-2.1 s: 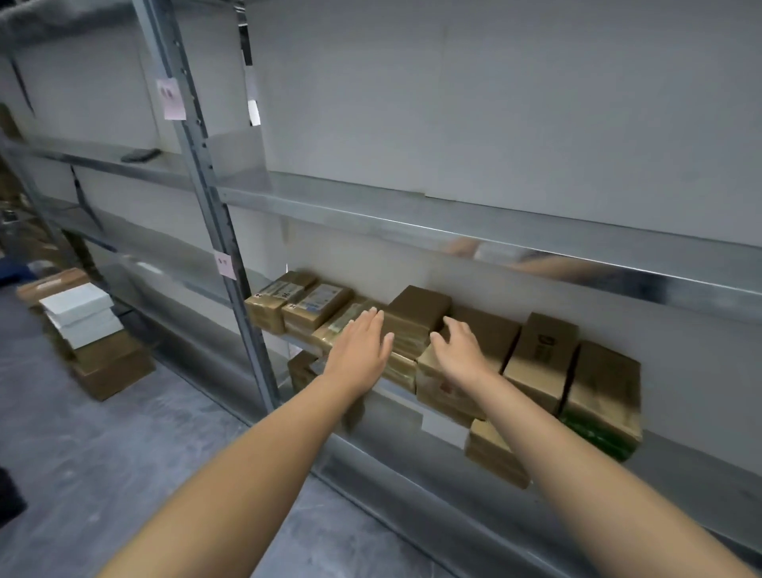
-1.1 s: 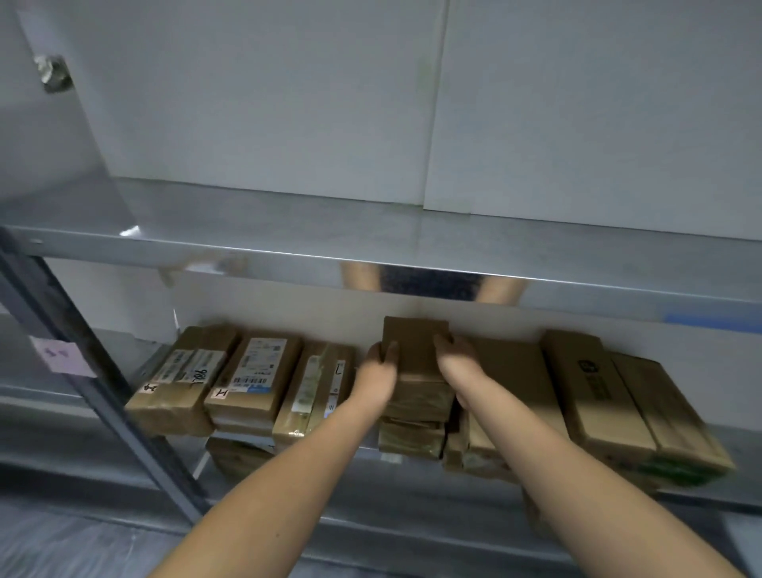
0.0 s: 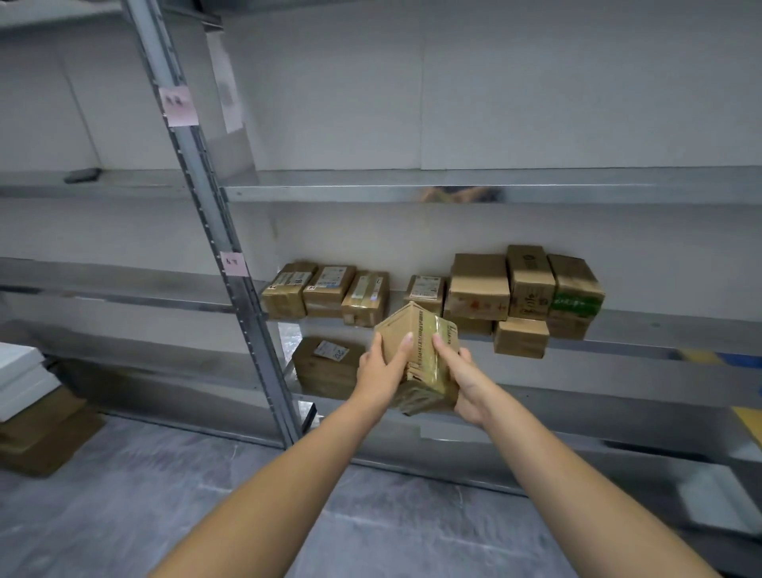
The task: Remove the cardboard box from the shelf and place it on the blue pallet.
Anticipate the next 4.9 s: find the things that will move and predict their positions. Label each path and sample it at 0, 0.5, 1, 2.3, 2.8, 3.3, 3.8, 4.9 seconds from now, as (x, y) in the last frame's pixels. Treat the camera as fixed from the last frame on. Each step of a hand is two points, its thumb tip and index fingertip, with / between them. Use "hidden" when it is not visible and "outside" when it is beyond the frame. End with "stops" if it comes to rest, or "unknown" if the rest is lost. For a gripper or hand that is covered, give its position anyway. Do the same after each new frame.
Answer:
small taped cardboard box with white label: (419, 358) (370, 373) (328, 394) outside outside outside outside outside
left hand: (413, 335)/(384, 330) (346, 353)/(359, 349) (282, 373)/(293, 347) outside outside outside outside outside
right hand: (433, 335)/(437, 347) (404, 345)/(378, 373) (380, 372)/(360, 372) outside outside outside outside outside

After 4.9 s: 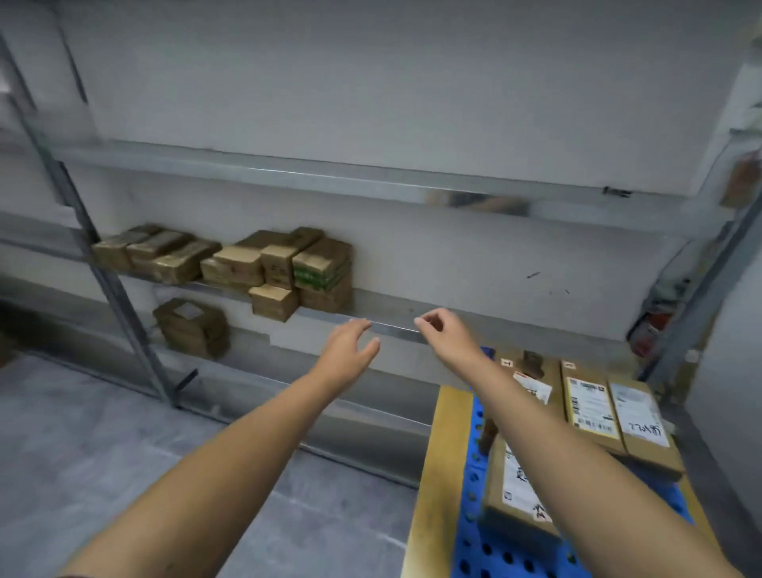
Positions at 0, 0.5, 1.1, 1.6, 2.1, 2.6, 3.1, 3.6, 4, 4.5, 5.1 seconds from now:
wide cardboard box with red-printed tape: (242, 261) (242, 261) (242, 261) (242, 261) (242, 261) (254, 252) (218, 240) (149, 261) (112, 271) (65, 313) (119, 365)
left hand: (376, 340)/(370, 322) (189, 301)/(185, 279) (181, 269)/(181, 254) (213, 246)/(214, 237) (237, 242)/(238, 246) (243, 243)/(251, 252) (203, 225)/(210, 230) (135, 254)/(140, 249) (107, 242)/(141, 258) (78, 296)/(99, 275) (143, 328)/(186, 315)
right hand: (415, 322)/(418, 326) (217, 278)/(239, 265) (203, 251)/(224, 245) (231, 242)/(255, 238) (259, 250)/(279, 244) (264, 245)/(283, 257) (251, 235)/(263, 252) (181, 248)/(190, 267) (163, 260)/(169, 268) (101, 300)/(152, 321) (181, 365)/(220, 361)

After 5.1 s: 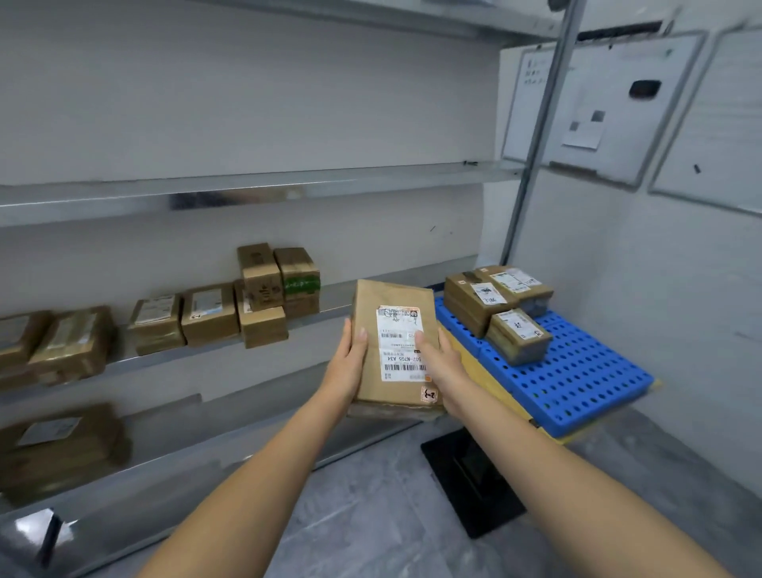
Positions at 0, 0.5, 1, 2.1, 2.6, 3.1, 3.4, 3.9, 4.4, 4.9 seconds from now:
wide cardboard box with red-printed tape: (396, 348) (559, 320) (619, 323) (561, 330) (556, 331) (548, 325) stops
left hand: (366, 326)/(349, 316) (537, 298)/(512, 292) (600, 305)/(572, 302) (555, 327)/(533, 310) (554, 320)/(536, 311) (509, 274)/(488, 268) (451, 270)/(424, 260) (374, 299)/(342, 283) (300, 268)/(275, 258) (243, 266)/(227, 262)
right hand: (418, 331)/(422, 322) (581, 306)/(585, 310) (636, 311)/(639, 313) (568, 321)/(570, 323) (561, 320)/(560, 320) (507, 258)/(497, 255) (452, 258)/(436, 247) (375, 279)/(362, 267) (312, 250)/(307, 243) (268, 252)/(272, 248)

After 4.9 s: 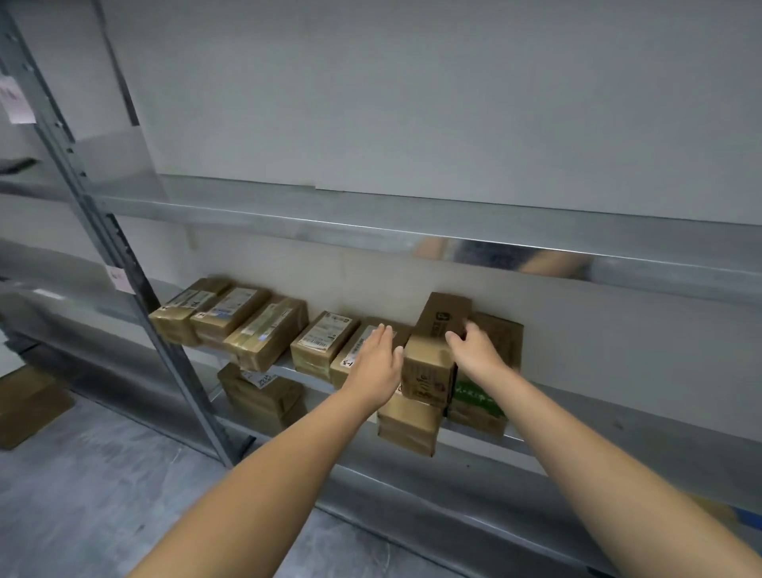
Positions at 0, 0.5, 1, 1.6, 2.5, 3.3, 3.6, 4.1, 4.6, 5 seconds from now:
narrow cardboard box with black logo: (436, 344) (424, 340) (394, 330) (446, 502) hidden hidden hidden hidden hidden hidden
left hand: (399, 345)/(388, 325) (422, 316)/(415, 328) (373, 313)/(385, 330) (430, 488)/(435, 463) unknown
right hand: (449, 329)/(465, 319) (442, 332)/(441, 342) (415, 316)/(416, 348) (520, 506)/(488, 500) unknown

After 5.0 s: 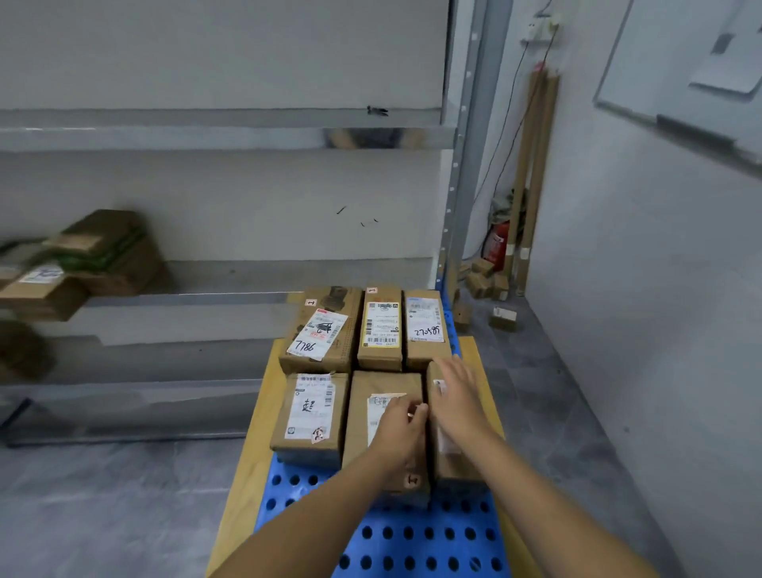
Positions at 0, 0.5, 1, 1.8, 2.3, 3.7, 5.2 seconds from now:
cardboard box with green tape: (98, 240) (98, 240) (98, 240) (108, 245) (99, 231) outside (121, 509)
left hand: (425, 405)/(427, 406) (73, 316)/(74, 300) outside (79, 220)/(85, 234) (72, 212)/(84, 227) outside (70, 486)/(106, 452)
right hand: (437, 385)/(436, 352) (143, 314)/(155, 285) outside/(27, 269) (122, 222)/(151, 226) (103, 203)/(130, 210) outside (136, 497)/(161, 471)

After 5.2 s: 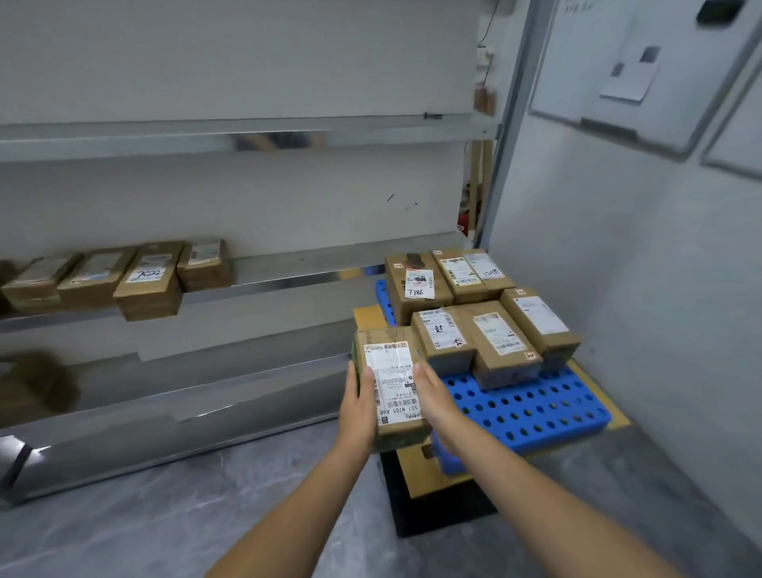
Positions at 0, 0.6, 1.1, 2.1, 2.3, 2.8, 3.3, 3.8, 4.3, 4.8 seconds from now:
cardboard box with green tape: (392, 385) (478, 401) (475, 399) hidden hidden hidden hidden hidden hidden hidden
left hand: (368, 367)/(356, 358) (460, 384)/(454, 379) (456, 388)/(456, 386) (5, 395)/outside outside outside outside outside outside outside
right hand: (416, 364)/(406, 358) (491, 379)/(486, 370) (483, 393)/(489, 384) (62, 335)/(86, 316) outside outside outside outside outside outside

